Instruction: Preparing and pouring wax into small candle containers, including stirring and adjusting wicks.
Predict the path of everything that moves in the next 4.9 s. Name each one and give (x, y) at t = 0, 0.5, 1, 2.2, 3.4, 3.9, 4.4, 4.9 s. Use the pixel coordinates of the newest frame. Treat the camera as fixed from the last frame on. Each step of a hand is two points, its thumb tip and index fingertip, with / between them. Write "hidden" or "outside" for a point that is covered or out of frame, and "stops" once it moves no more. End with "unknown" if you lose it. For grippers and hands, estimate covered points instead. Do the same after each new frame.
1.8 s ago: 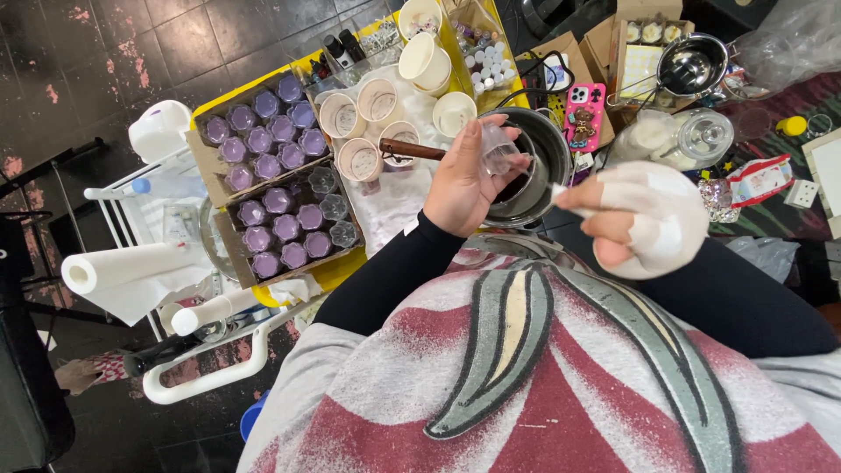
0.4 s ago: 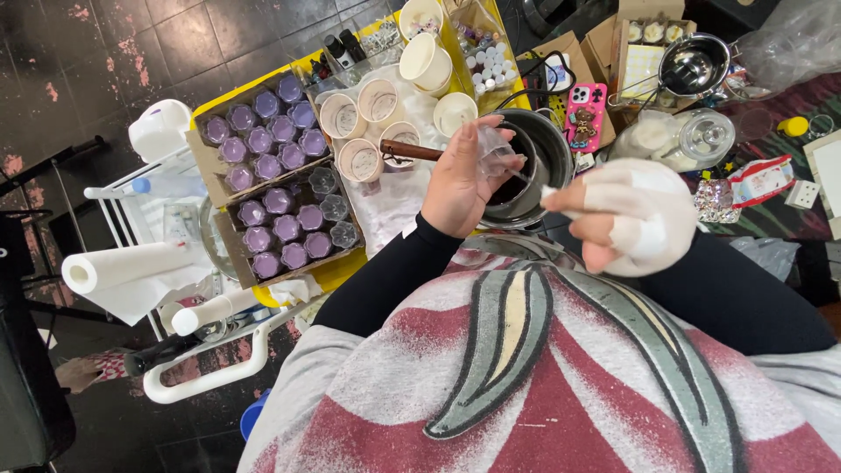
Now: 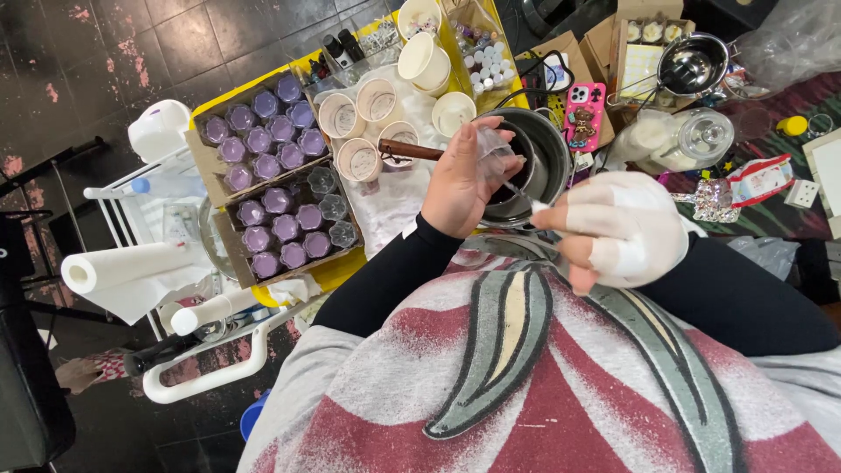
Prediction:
clear flower-shaped plastic cup: (493, 155) (491, 154) (490, 158) (509, 162) (522, 157) (524, 158) (519, 156) (510, 151)
white-handled metal spatula: (539, 206) (533, 182) (526, 192) (573, 197) (588, 173) (581, 172) (599, 154) (591, 148)
left hand: (460, 130)/(494, 123) (457, 129)/(492, 126) (452, 125)/(495, 135) (470, 115)/(512, 144) (483, 122)/(529, 142) (484, 123)/(531, 141) (482, 120)/(527, 140) (476, 121)/(516, 132)
right hand: (557, 291)/(568, 245) (552, 265)/(565, 220) (553, 269)/(556, 231) (617, 278)/(610, 231) (628, 209)/(597, 204) (620, 208)/(587, 199) (626, 161)/(616, 153) (630, 202)/(630, 174)

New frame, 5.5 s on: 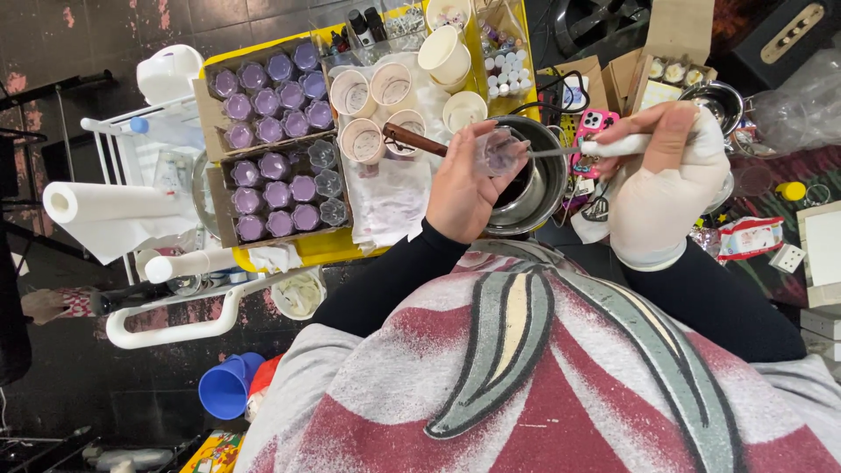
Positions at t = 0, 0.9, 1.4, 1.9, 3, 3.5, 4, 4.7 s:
clear flower-shaped plastic cup: (497, 152) (486, 158) (485, 157) (488, 162) (475, 168) stops
white-handled metal spatula: (589, 148) (564, 163) (577, 175) (575, 168) (517, 204) (539, 173) (542, 175) (533, 180)
left hand: (464, 132)/(490, 128) (442, 143)/(472, 132) (440, 142)/(471, 133) (450, 142)/(483, 135) (431, 132)/(482, 145) (430, 136)/(486, 142) stops
right hand: (688, 112)/(640, 132) (577, 174)/(611, 179) (594, 180)/(631, 200) (593, 169)/(628, 193) (546, 254)/(527, 244) (551, 188)/(564, 178) (543, 186)/(565, 185) (527, 207)/(551, 196)

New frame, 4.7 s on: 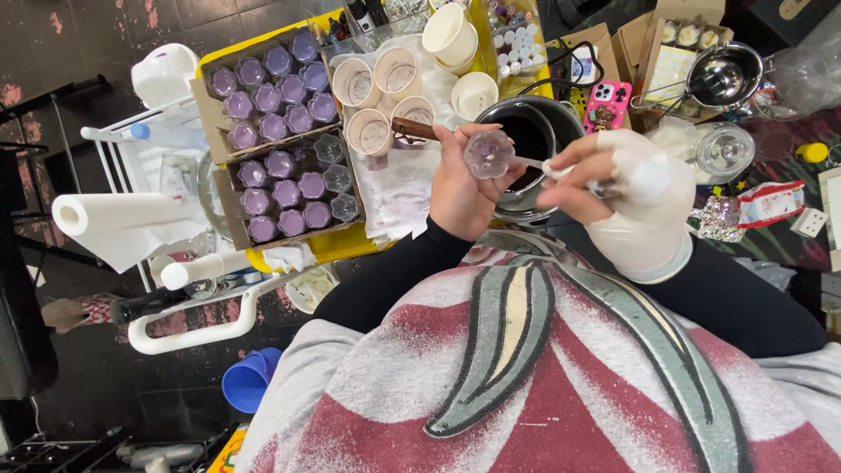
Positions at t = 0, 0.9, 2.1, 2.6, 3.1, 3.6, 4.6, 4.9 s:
clear flower-shaped plastic cup: (489, 155) (483, 164) (482, 164) (490, 164) (496, 169) (511, 176) (460, 182) (345, 193)
white-handled metal spatula: (548, 167) (525, 205) (525, 206) (540, 199) (559, 211) (568, 214) (584, 157) (538, 164)
left hand: (436, 129)/(491, 132) (438, 130)/(491, 140) (439, 126)/(490, 143) (449, 127)/(496, 143) (463, 122)/(502, 152) (496, 129)/(517, 164) (471, 204)/(460, 146) (372, 207)/(342, 166)
right hand: (542, 195)/(568, 182) (543, 234)/(530, 217) (530, 260)/(531, 239) (550, 247)/(550, 230) (571, 268)/(573, 247) (585, 272)/(581, 248) (593, 163)/(598, 155) (543, 181)/(539, 173)

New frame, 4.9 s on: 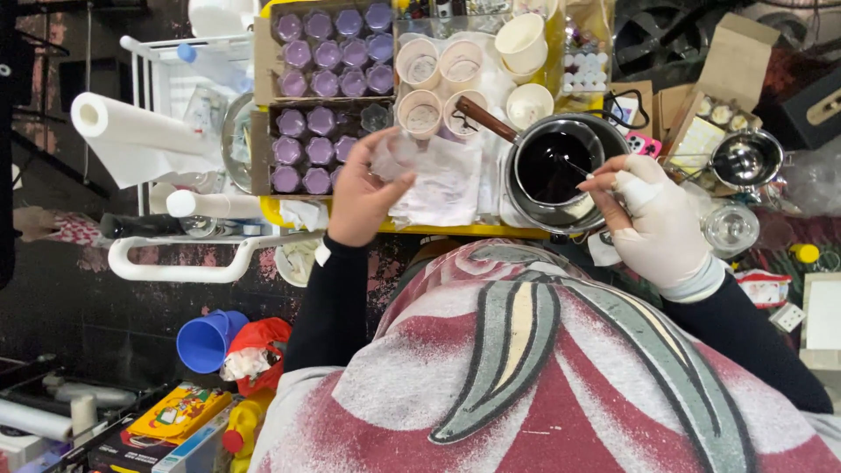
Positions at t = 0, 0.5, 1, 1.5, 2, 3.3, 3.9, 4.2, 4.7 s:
clear flower-shaped plastic cup: (394, 156) (341, 119) (357, 126) (421, 166) stops
white-handled metal spatula: (591, 177) (584, 173) (579, 164) (557, 157) (587, 154) (558, 176) (574, 180) (585, 183) (618, 200)
small steel wax pot with wooden handle: (556, 163) (556, 163) (556, 163) (556, 163) (556, 163) (540, 145) stops
left hand: (413, 179)/(397, 130) (354, 130)/(325, 104) (365, 137)/(345, 108) (420, 180)/(413, 145) (410, 151)/(398, 112) (440, 97)/(454, 84) stops
right hand: (592, 194)/(590, 186) (592, 183)/(591, 181) (588, 184)/(582, 180) (564, 178)/(560, 166) (626, 159)/(619, 149) (561, 202)/(555, 197) (606, 209)/(603, 204) (615, 199)/(610, 199) (673, 208)/(676, 198)

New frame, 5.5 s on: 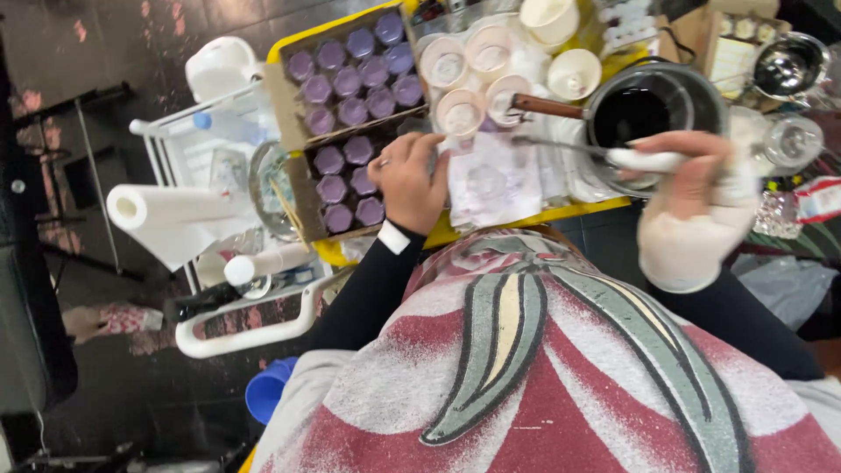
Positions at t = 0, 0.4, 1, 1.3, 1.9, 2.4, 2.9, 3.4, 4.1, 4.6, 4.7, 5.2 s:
white-handled metal spatula: (612, 156) (452, 179) (403, 184) (377, 197) (371, 221) (369, 225) (368, 226) (373, 224) (366, 218) (371, 225) (373, 221) (370, 211)
flower-shaped cup of purple wax: (364, 181) (364, 181) (327, 185) (297, 215) (308, 224) (309, 223) (310, 223) (311, 223) (310, 222) (312, 224) (312, 224) (292, 210)
left hand: (448, 158)/(440, 137) (395, 196)/(364, 171) (352, 194)/(319, 175) (323, 216)/(291, 200) (334, 225)/(303, 209) (335, 224)/(302, 209) (336, 225)/(303, 208) (338, 225)/(303, 208) (337, 224)/(302, 208) (337, 225)/(304, 209) (337, 226)/(303, 208) (318, 213)/(285, 194)
right hand: (710, 163)/(676, 141) (487, 176)/(473, 169) (424, 188)/(414, 186) (373, 211)/(364, 203) (379, 229)/(354, 222) (377, 230)/(347, 222) (380, 235)/(351, 229) (383, 230)/(351, 226) (377, 225)/(346, 220) (384, 233)/(353, 232) (385, 226)/(350, 224) (383, 218)/(349, 215)

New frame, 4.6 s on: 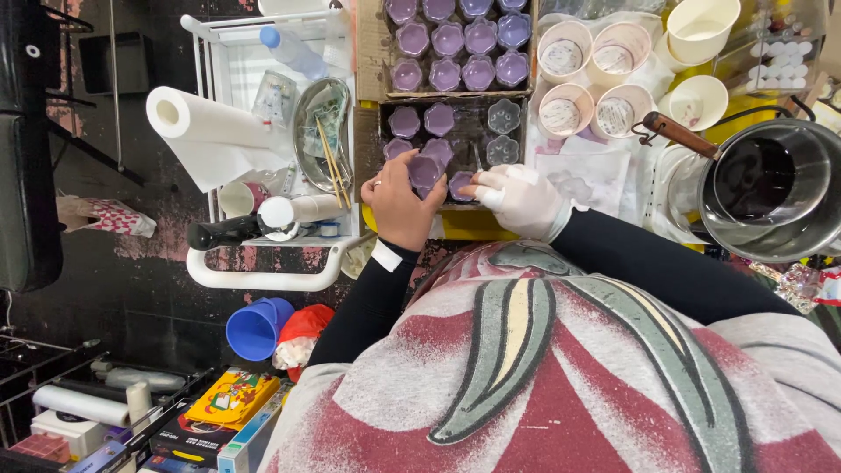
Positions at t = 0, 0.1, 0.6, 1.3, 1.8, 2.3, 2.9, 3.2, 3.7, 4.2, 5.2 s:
white-handled metal spatula: (484, 189) (490, 185) (490, 174) (494, 183) (489, 196) (482, 197) (474, 194) (471, 191) (471, 192) (466, 190) (470, 196)
flower-shaped cup of purple wax: (424, 172) (425, 172) (406, 151) (400, 123) (393, 123) (410, 157) stops
left hand: (444, 180)/(413, 153) (443, 181)/(413, 152) (425, 161)/(397, 131) (418, 131)/(386, 102) (413, 128)/(380, 102) (430, 165)/(401, 137) (431, 170)/(401, 143) (432, 172)/(401, 143) stops
right hand: (493, 202)/(464, 192) (499, 194)/(467, 183) (499, 186)/(468, 173) (501, 190)/(470, 177) (496, 204)/(465, 191) (485, 209)/(455, 191) (467, 211)/(440, 195) (464, 204)/(443, 189) (466, 206)/(442, 189) (462, 205)/(434, 187) (461, 211)/(435, 195)

